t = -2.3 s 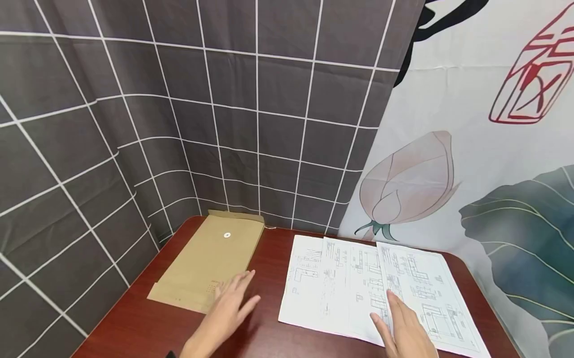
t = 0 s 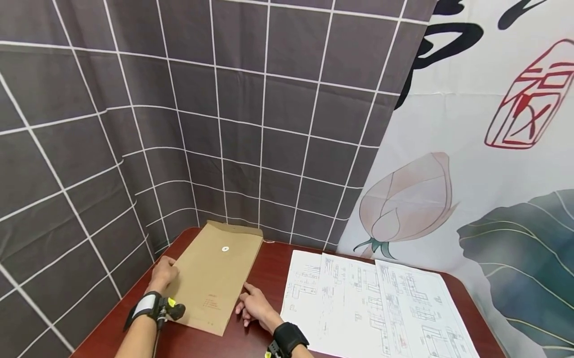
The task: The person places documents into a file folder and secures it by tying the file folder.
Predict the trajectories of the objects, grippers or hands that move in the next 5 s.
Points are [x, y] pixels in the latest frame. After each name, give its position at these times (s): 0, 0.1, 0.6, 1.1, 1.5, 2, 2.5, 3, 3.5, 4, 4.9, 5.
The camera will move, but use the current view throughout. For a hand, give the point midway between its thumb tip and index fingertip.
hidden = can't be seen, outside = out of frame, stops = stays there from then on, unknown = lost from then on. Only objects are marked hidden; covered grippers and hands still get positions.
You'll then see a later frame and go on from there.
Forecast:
brown paper file folder: [212, 275] [212, 274] [214, 264] [230, 257] [240, 254] [256, 243] [267, 233] [259, 228] [262, 242] [272, 249] stops
right hand: [244, 292] [244, 292] [244, 289] [256, 276] [265, 275] [279, 276] [284, 274] [314, 257] [323, 264] [324, 271] [316, 277] [317, 277]

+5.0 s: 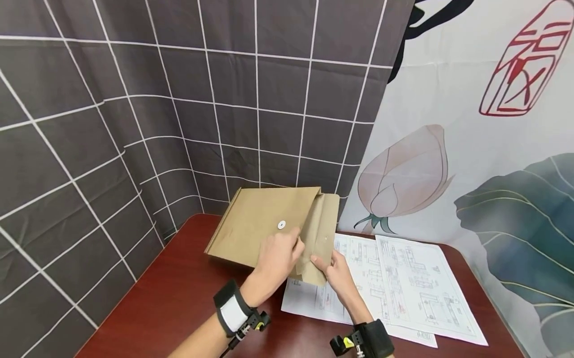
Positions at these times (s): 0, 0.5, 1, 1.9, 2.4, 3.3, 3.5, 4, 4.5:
brown paper file folder: [272, 230] [253, 242] [236, 254] [229, 259] stops
left hand: [298, 244] [269, 243] [266, 255] [288, 267] [368, 280] [402, 295] [400, 293] [399, 289] [403, 296]
right hand: [317, 253] [312, 270] [312, 268] [424, 278] [485, 295] [474, 324] [476, 323] [470, 321] [466, 320]

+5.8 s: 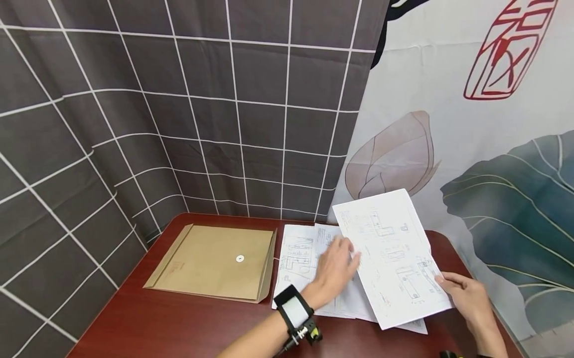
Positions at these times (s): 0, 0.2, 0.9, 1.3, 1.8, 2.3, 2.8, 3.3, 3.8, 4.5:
white printed diagram sheet: [390, 257] [382, 256] [349, 266] [332, 275] [320, 252] [316, 251] [331, 249] [328, 253] stops
left hand: [359, 255] [328, 225] [289, 223] [292, 236] [277, 223] [269, 227] [266, 279] [269, 291] [268, 295] [264, 280]
right hand: [446, 277] [438, 274] [402, 268] [385, 270] [391, 259] [378, 261] [391, 260] [387, 261] [384, 262] [380, 261]

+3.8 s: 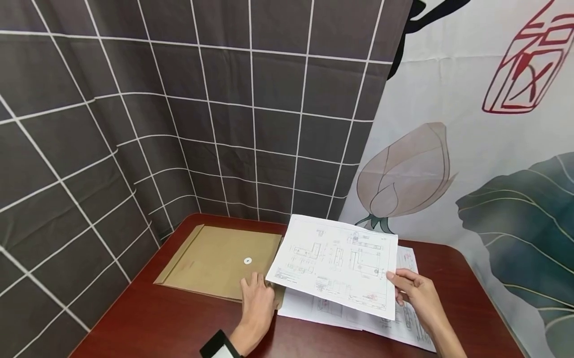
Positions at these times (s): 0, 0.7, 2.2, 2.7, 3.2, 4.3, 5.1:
white printed diagram sheet: [335, 262] [337, 264] [317, 269] [318, 272] [314, 270] [290, 262] [283, 261]
left hand: [275, 300] [272, 284] stops
right hand: [395, 273] [390, 272] [368, 281] [371, 282] [366, 280] [334, 268] [322, 266]

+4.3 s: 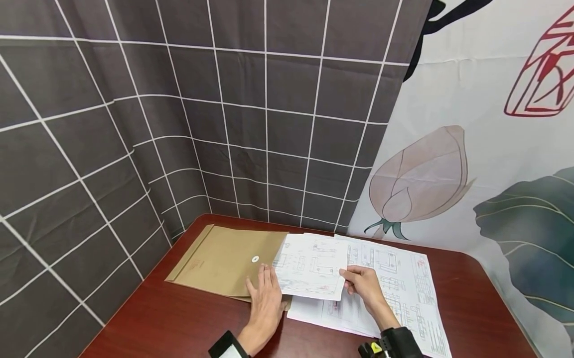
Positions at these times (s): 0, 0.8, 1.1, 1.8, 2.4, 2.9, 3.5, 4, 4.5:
white printed diagram sheet: [300, 265] [293, 264] [291, 264] [290, 264] [289, 263] stops
right hand: [345, 273] [332, 270] [329, 270] [320, 268] [312, 265] [308, 264] [307, 263] [307, 263] [299, 261]

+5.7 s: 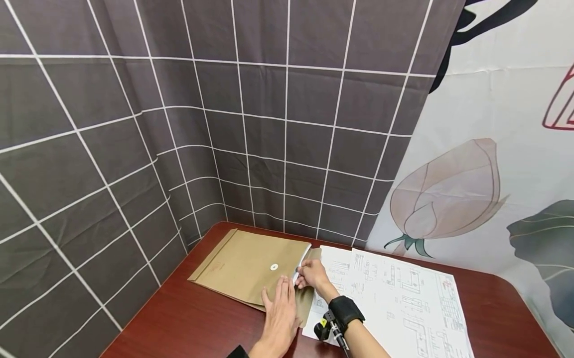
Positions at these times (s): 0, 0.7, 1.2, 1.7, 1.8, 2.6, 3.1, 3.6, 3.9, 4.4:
left hand: [300, 301] [301, 303] [302, 301] [304, 302] [306, 303] [368, 311] [379, 309] [380, 314] [386, 316] [383, 311]
right hand: [300, 271] [301, 276] [313, 276] [351, 274] [361, 274] [460, 291] [465, 327] [460, 330] stops

